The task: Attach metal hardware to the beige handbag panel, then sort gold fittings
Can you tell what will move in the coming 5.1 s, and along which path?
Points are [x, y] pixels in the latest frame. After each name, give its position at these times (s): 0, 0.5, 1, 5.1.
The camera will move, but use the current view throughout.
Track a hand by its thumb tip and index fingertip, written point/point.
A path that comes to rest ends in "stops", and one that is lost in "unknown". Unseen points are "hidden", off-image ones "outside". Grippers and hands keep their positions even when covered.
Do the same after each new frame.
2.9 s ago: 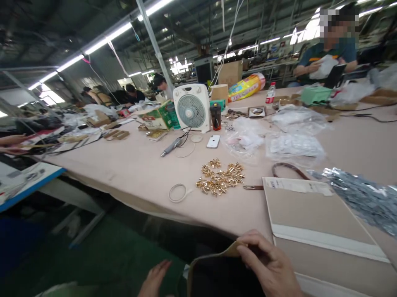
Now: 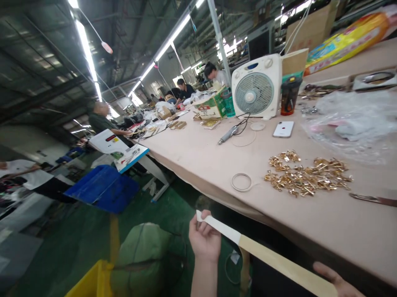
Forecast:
long tan tape strip with white end: [267, 256] [224, 238] [243, 243] [222, 207]
left hand: [200, 215]/[198, 221] [206, 191]/[204, 189] [253, 212]/[255, 190] outside

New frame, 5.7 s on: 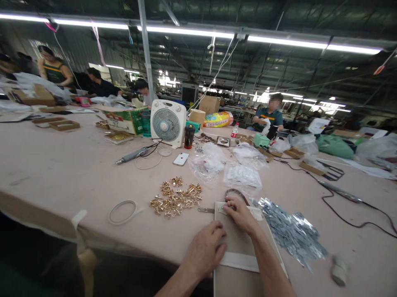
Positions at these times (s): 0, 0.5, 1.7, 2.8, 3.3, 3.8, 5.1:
stack of beige handbag panels: [242, 252] [240, 250] [270, 265] [277, 236] stops
thin roll of tape: [123, 212] [123, 212] [123, 212] [123, 212] [123, 212] [122, 213] [124, 226]
left hand: [223, 247]/[228, 237] [222, 247]/[227, 237] [218, 230]/[215, 216] [241, 274]/[242, 246] unknown
right hand: [225, 206]/[224, 210] [222, 206]/[222, 209] [256, 221]/[252, 214] unknown

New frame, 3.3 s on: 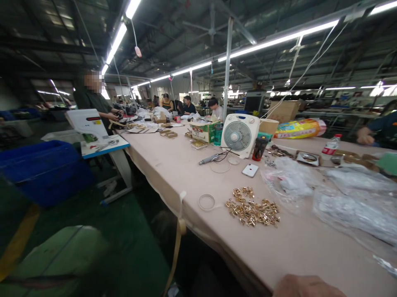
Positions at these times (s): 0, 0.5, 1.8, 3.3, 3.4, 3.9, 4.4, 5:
thin roll of tape: [207, 202] [206, 201] [208, 212] [203, 202] stops
small gold fitting: hidden hidden hidden [230, 203] [230, 204] [257, 215] [261, 222] [258, 222]

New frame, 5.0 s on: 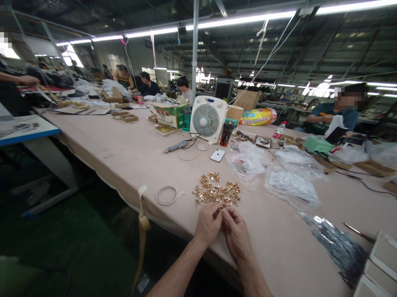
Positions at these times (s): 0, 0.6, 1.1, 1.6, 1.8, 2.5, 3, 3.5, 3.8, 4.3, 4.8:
thin roll of tape: [167, 195] [167, 195] [167, 195] [167, 195] [167, 195] [181, 209] [181, 210] [183, 209] [179, 206] [169, 192] [170, 195]
small gold fitting: [221, 210] [220, 212] [229, 212] [256, 205] stops
left hand: [222, 211]/[227, 204] [221, 215]/[226, 203] [228, 219]/[230, 202] [219, 220]/[223, 207] [188, 203]/[189, 190] [188, 223]/[193, 216] [193, 220]/[200, 217] [197, 220]/[198, 225] [192, 205]/[195, 208] [181, 200]/[191, 189] [198, 203]/[202, 198]
right hand: [225, 212]/[224, 209] [223, 216]/[221, 208] [233, 211]/[231, 210] [255, 208]/[256, 206] unknown

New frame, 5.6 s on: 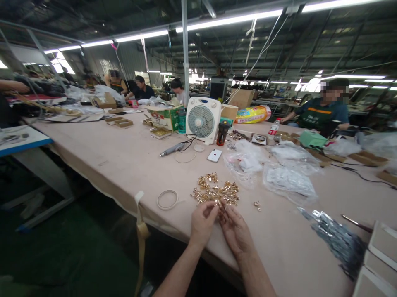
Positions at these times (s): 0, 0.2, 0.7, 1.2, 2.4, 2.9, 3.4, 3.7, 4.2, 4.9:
thin roll of tape: [167, 200] [167, 200] [167, 200] [167, 200] [167, 200] [167, 200] [164, 201] [171, 207] [178, 211] [172, 213]
small gold fitting: [217, 205] [218, 204] [219, 207] [219, 211] [222, 213] [265, 206] [266, 209] stops
left hand: [219, 208]/[217, 204] [219, 209]/[218, 205] [220, 209]/[219, 206] [220, 210]/[218, 207] [222, 212]/[220, 205] [235, 239]/[238, 240] [173, 209]/[178, 197] [178, 216]/[184, 208] [184, 222]/[191, 214] [192, 219]/[194, 220]
right hand: [228, 208]/[224, 203] [226, 208]/[224, 206] [224, 209]/[221, 204] [227, 211]/[224, 205] [228, 210]/[225, 211] [266, 206]/[266, 205] [248, 210]/[249, 203] [208, 218]/[206, 211] [194, 219]/[191, 219] [196, 219]/[193, 220]

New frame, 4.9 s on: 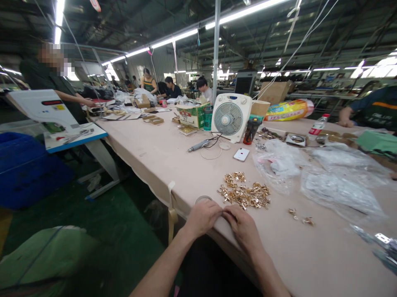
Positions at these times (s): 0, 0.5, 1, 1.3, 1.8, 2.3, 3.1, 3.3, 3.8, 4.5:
thin roll of tape: [204, 204] [207, 199] [193, 188] [197, 189] stops
small gold fitting: hidden hidden hidden [231, 202] [244, 212] [244, 213] stops
left hand: [221, 212]/[223, 214] [219, 205]/[221, 208] [209, 193]/[215, 182] [232, 207]/[230, 200] [241, 214]/[245, 216] [242, 220]/[247, 219] [240, 221]/[245, 220] [239, 220]/[244, 220] [238, 216]/[240, 217] [240, 217]/[243, 216]
right hand: [225, 213]/[222, 214] [225, 219]/[221, 222] [269, 205]/[269, 206] [269, 204]/[269, 206] [256, 206]/[256, 203] [251, 211]/[245, 205] [247, 213]/[241, 208] [247, 213]/[242, 208] [246, 210]/[240, 206] [244, 210]/[239, 216]

